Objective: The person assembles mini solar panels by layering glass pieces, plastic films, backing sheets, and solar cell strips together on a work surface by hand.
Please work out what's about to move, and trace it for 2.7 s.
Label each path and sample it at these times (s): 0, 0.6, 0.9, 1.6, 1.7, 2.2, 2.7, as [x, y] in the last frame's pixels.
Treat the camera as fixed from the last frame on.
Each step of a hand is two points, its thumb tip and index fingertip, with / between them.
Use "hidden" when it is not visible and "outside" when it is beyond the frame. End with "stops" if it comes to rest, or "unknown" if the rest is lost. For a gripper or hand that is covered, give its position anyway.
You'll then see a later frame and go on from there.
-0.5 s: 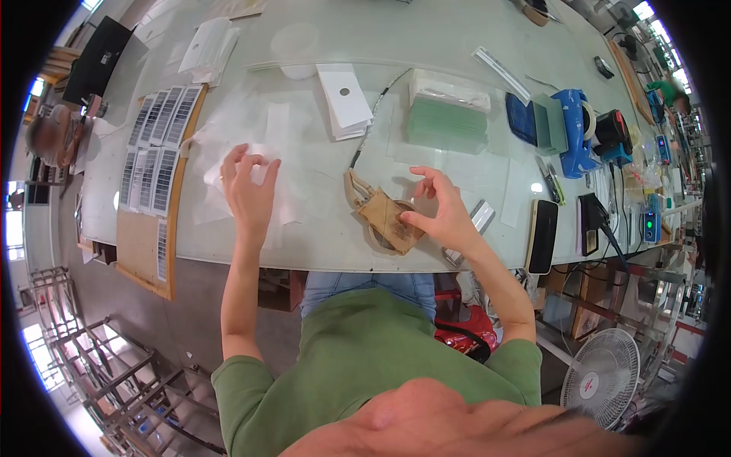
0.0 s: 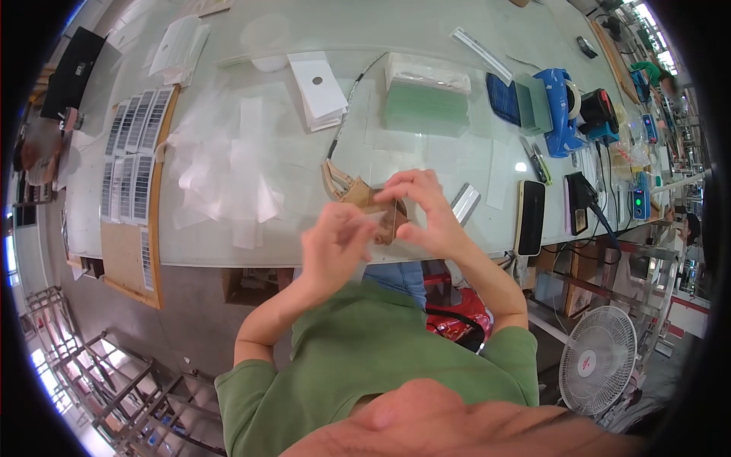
translucent plastic film strip: [382, 219] [380, 212] [384, 211] [381, 205] stops
left hand: [365, 225]/[357, 212] [350, 262]/[364, 252] [364, 263]/[374, 258] [355, 260]/[368, 247] [355, 259]/[368, 247] [358, 257]/[367, 246] [355, 255]/[374, 245]
right hand: [384, 231]/[387, 195] [389, 190]/[399, 185] [393, 191]/[402, 184] [388, 176]/[397, 172] [387, 176]/[397, 171] [390, 175]/[399, 154] [458, 223]/[481, 194]

